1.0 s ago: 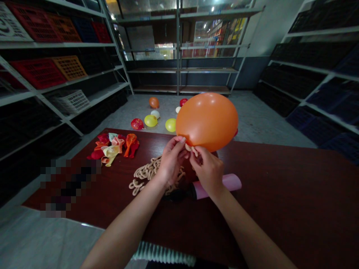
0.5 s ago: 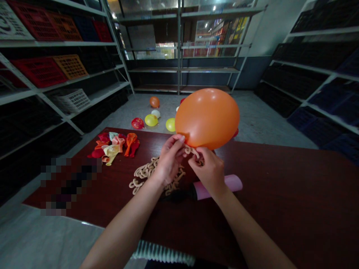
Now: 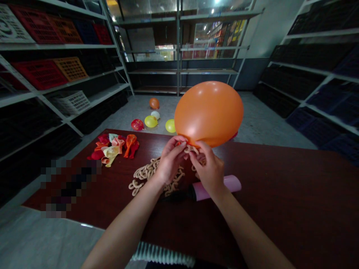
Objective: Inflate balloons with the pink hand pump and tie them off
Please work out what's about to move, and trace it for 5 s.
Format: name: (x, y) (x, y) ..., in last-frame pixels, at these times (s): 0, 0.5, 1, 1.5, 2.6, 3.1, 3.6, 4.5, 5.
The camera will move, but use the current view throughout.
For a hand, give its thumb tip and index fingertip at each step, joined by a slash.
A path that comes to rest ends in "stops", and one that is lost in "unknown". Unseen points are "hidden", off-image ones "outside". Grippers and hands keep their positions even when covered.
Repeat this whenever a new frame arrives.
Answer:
plain orange balloon: (209, 114) (208, 123) (209, 123) (210, 124) (206, 121) (224, 63) (200, 145) stops
pink hand pump: (215, 188) (215, 188) (215, 188) (215, 188) (215, 188) (215, 188) (215, 188) (184, 191) (200, 219)
orange Hello Kitty balloon: (130, 143) (130, 143) (130, 143) (130, 143) (130, 143) (130, 143) (130, 143) (130, 143) (124, 158)
tan balloon clip: (192, 149) (192, 149) (192, 149) (186, 150) (181, 148) hidden hidden hidden hidden
deflated red balloon: (135, 149) (135, 149) (135, 149) (135, 149) (135, 149) (135, 149) (135, 149) (135, 149) (133, 162)
left hand: (186, 144)/(185, 141) (197, 148)/(199, 144) (194, 145)/(191, 143) (180, 139)/(173, 138) (174, 139)/(166, 142) (207, 124)/(202, 114) (163, 153)/(163, 144) (131, 154)/(130, 152) (120, 153)/(122, 153)
right hand: (192, 152)/(194, 144) (197, 150)/(196, 149) (198, 152)/(199, 147) (192, 156)/(192, 153) (193, 154)/(192, 151) unknown

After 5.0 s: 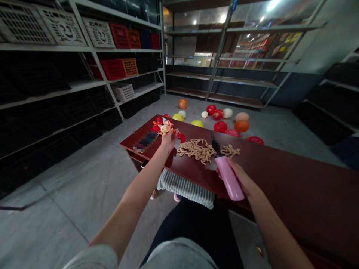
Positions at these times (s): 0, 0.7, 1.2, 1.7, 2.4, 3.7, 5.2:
pink hand pump: (227, 173) (236, 182) (234, 183) (235, 183) (235, 183) (212, 160) (223, 154)
orange Hello Kitty balloon: (173, 134) (202, 134) (206, 137) (211, 139) (212, 139) (159, 125) (181, 116)
left hand: (174, 129)/(176, 129) (206, 135)/(205, 134) (212, 137)/(211, 137) (218, 141)/(215, 140) (219, 142)/(218, 142) (177, 125)/(181, 130) (204, 119)/(209, 133)
right hand: (225, 158)/(218, 164) (231, 163)/(223, 174) (229, 163)/(222, 173) (231, 163)/(223, 170) (231, 163)/(224, 170) (218, 170)/(220, 160) (225, 162)/(230, 153)

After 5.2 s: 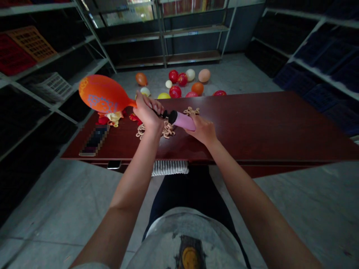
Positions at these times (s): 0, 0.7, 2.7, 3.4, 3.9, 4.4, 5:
pink hand pump: (182, 120) (185, 121) (188, 115) (182, 119) (184, 121) (190, 115) (183, 117)
orange Hello Kitty balloon: (104, 94) hidden (122, 52) (85, 70) (24, 79) (92, 39) (118, 79)

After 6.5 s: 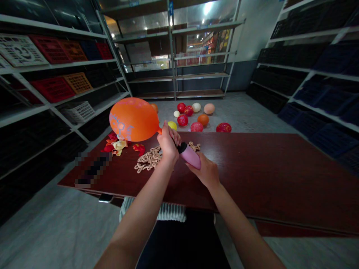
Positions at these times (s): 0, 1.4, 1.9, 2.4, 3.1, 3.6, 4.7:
pink hand pump: (189, 155) (134, 214) (147, 199) (163, 209) (177, 159) (170, 156) (181, 150)
orange Hello Kitty balloon: (134, 120) (126, 141) (132, 142) (104, 132) (83, 143) (101, 148) (81, 124)
left hand: (167, 122)/(172, 137) (138, 136)/(132, 147) (150, 137)/(141, 147) (128, 131)/(123, 137) (120, 136)/(124, 147) (136, 141)/(136, 151) (122, 114)/(133, 128)
right hand: (188, 163)/(194, 154) (134, 202)/(122, 206) (148, 193)/(138, 196) (162, 217)/(163, 213) (187, 166)/(188, 157) (180, 162)/(180, 155) (185, 155)/(188, 147)

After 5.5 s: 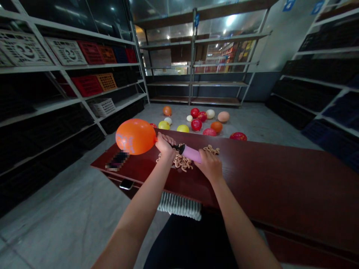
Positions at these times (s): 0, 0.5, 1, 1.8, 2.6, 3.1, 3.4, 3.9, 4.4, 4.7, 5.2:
pink hand pump: (190, 153) (190, 155) (196, 151) (191, 153) (194, 153) (201, 148) (200, 147) (192, 153) (192, 153) (198, 150) (202, 147)
orange Hello Kitty balloon: (136, 137) (97, 130) (120, 101) (137, 124) (103, 102) (158, 97) (164, 98) (125, 117) (86, 113) (129, 92) (169, 106)
left hand: (159, 129)/(164, 141) (131, 120)/(136, 132) (140, 101)/(151, 115) (162, 126)/(169, 136) (133, 104)/(141, 118) (179, 103)/(183, 115) (186, 115)/(190, 126) (153, 121)/(160, 131) (125, 104)/(135, 121) (152, 93)/(157, 109) (189, 111)/(191, 122)
right hand: (199, 158)/(199, 152) (197, 160)/(198, 153) (199, 157)/(203, 151) (197, 159)/(200, 153) (195, 161)/(201, 153) (200, 155)/(208, 148) (200, 155)/(207, 148) (195, 160)/(200, 153) (195, 160)/(199, 152) (199, 158)/(204, 150) (201, 155)/(209, 147)

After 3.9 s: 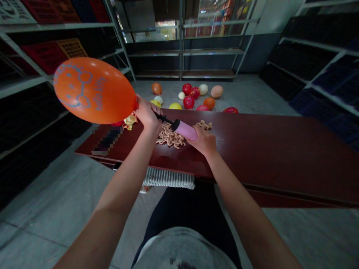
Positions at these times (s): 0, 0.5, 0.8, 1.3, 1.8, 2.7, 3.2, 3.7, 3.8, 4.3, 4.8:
pink hand pump: (185, 130) (184, 130) (191, 126) (194, 123) (184, 131) (211, 137) (185, 138) (184, 145) (185, 143) (183, 135) (195, 127)
orange Hello Kitty balloon: (95, 90) (26, 82) (84, 45) (152, 73) (118, 100) (80, 124) (67, 119) (52, 135) (38, 138) (16, 99) (144, 66)
left hand: (135, 95)/(146, 107) (89, 71)/(108, 94) (123, 50)/(135, 74) (177, 80)/(181, 94) (153, 102)/(154, 110) (119, 105)/(127, 119) (129, 110)/(140, 130) (112, 121)/(117, 138) (101, 121)/(108, 139) (95, 90)/(111, 111) (176, 84)/(182, 103)
right hand: (187, 137)/(192, 129) (188, 137)/(192, 128) (191, 134)/(197, 126) (193, 131)/(201, 123) (188, 138)/(193, 131) (218, 142)/(219, 131) (194, 146)/(194, 136) (194, 148)/(192, 138) (195, 146)/(192, 137) (187, 140)/(188, 130) (194, 134)/(200, 125)

